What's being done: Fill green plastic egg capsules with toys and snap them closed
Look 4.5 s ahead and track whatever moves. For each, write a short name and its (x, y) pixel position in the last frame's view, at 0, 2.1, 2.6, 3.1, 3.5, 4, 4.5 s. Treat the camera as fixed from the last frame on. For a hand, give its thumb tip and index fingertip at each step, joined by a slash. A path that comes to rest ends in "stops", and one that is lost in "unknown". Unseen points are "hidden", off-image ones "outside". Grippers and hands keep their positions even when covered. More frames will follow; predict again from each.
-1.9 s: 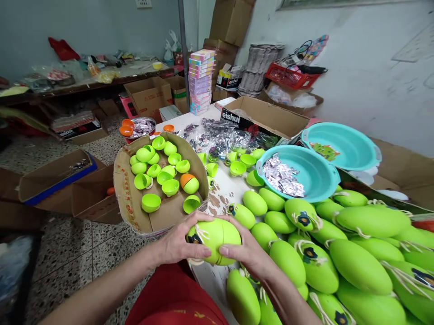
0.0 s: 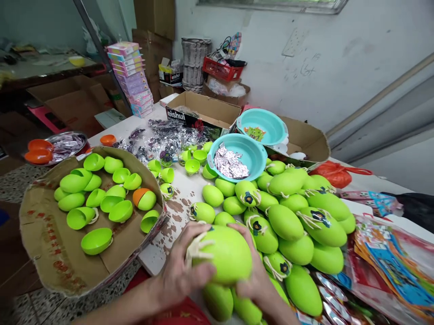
shallow cardboard tray: (92, 221) (119, 210) (125, 216) stops
green capsule half shell: hidden hidden hidden hidden (130, 184) (198, 254) (194, 229)
green capsule half shell: hidden hidden hidden (92, 190) (81, 197) (126, 244) (173, 248)
green capsule half shell: hidden hidden hidden hidden hidden (109, 274) (167, 268)
left hand: (213, 270)/(210, 232) (67, 251)/(72, 246) unknown

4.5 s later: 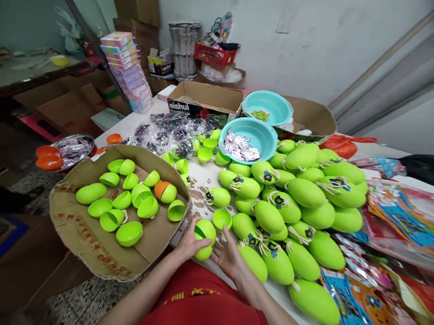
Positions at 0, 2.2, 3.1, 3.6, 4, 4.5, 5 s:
green capsule half shell: (202, 251) (220, 248) stops
bunch of silver foil packets: hidden hidden hidden (243, 149) (251, 145) (244, 155) (245, 161)
left hand: (211, 243)/(203, 220) (134, 194)/(132, 188) (217, 177)/(212, 175) (208, 183)/(208, 175) (205, 167)/(206, 163) (238, 155)/(235, 154) (218, 151)/(217, 154)

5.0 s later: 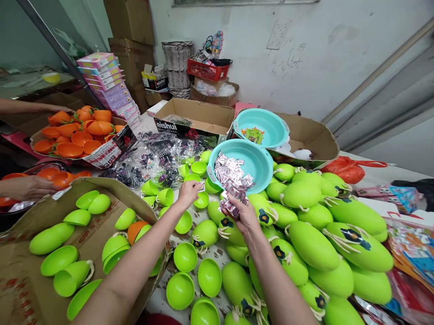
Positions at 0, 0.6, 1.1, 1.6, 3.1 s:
bunch of silver foil packets: (233, 202) (217, 241) (213, 278) (220, 297) (255, 294)
left hand: (202, 184)/(202, 186) (198, 216)/(196, 206) (188, 251)/(189, 247) (184, 283)/(183, 284) (200, 307)/(203, 292)
right hand: (227, 196)/(231, 194) (210, 232)/(210, 227) (205, 273)/(208, 263) (210, 287)/(215, 282) (243, 279)/(247, 274)

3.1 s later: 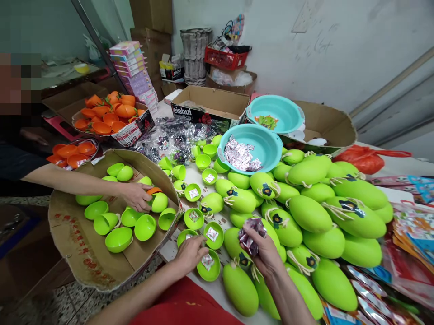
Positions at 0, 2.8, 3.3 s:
purple toy in clear bag: hidden (74, 302) outside
left hand: (205, 250)/(208, 243) (64, 281)/(63, 283) outside
right hand: (243, 224)/(246, 226) (56, 313)/(93, 259) outside

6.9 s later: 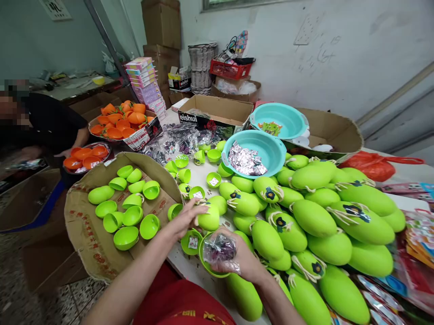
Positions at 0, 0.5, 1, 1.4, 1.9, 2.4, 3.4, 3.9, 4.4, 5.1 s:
green capsule half shell: (216, 255) (224, 251) (233, 246) (235, 249) (240, 244) (242, 244) (257, 245) (251, 231) (266, 217) (311, 222)
purple toy in clear bag: (221, 250) (224, 247) (227, 244) hidden hidden hidden hidden hidden hidden hidden
green capsule cap with flower and cord: (207, 217) (208, 243) (210, 238) (214, 246) (216, 242) (219, 242) (229, 242) (225, 228) (241, 211) (266, 214)
left hand: (207, 207)/(204, 200) (211, 258)/(217, 232) (216, 246)/(211, 221) (212, 263)/(222, 237) (216, 260)/(222, 231) (219, 263)/(226, 232) (242, 246)/(231, 226) (240, 217)/(230, 219) (256, 208)/(244, 197) (288, 218)/(270, 196)
right hand: (214, 264)/(214, 241) (207, 257)/(205, 238) (240, 254)/(226, 221) (227, 262)/(221, 230) (232, 253)/(225, 223) (235, 241)/(230, 224) (244, 260)/(240, 230) (245, 239)/(239, 224) (266, 211)/(251, 213) (295, 237)/(285, 210)

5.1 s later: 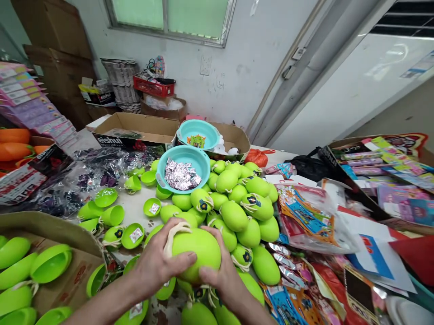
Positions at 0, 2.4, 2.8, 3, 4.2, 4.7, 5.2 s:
green capsule half shell: (134, 311) (134, 311) (134, 311) (134, 311) (134, 311) (134, 311) outside
purple toy in clear bag: hidden (152, 239) (152, 250) (135, 268) outside outside outside
left hand: (195, 252)/(187, 223) (136, 218)/(141, 225) (152, 271)/(156, 250) (125, 276)/(131, 272) outside/(119, 320) outside (132, 321)/outside
right hand: (201, 274)/(203, 231) (161, 222)/(173, 204) (159, 226)/(159, 230) (152, 244)/(145, 242) (125, 310)/(120, 321) (134, 323)/outside outside/(136, 310)

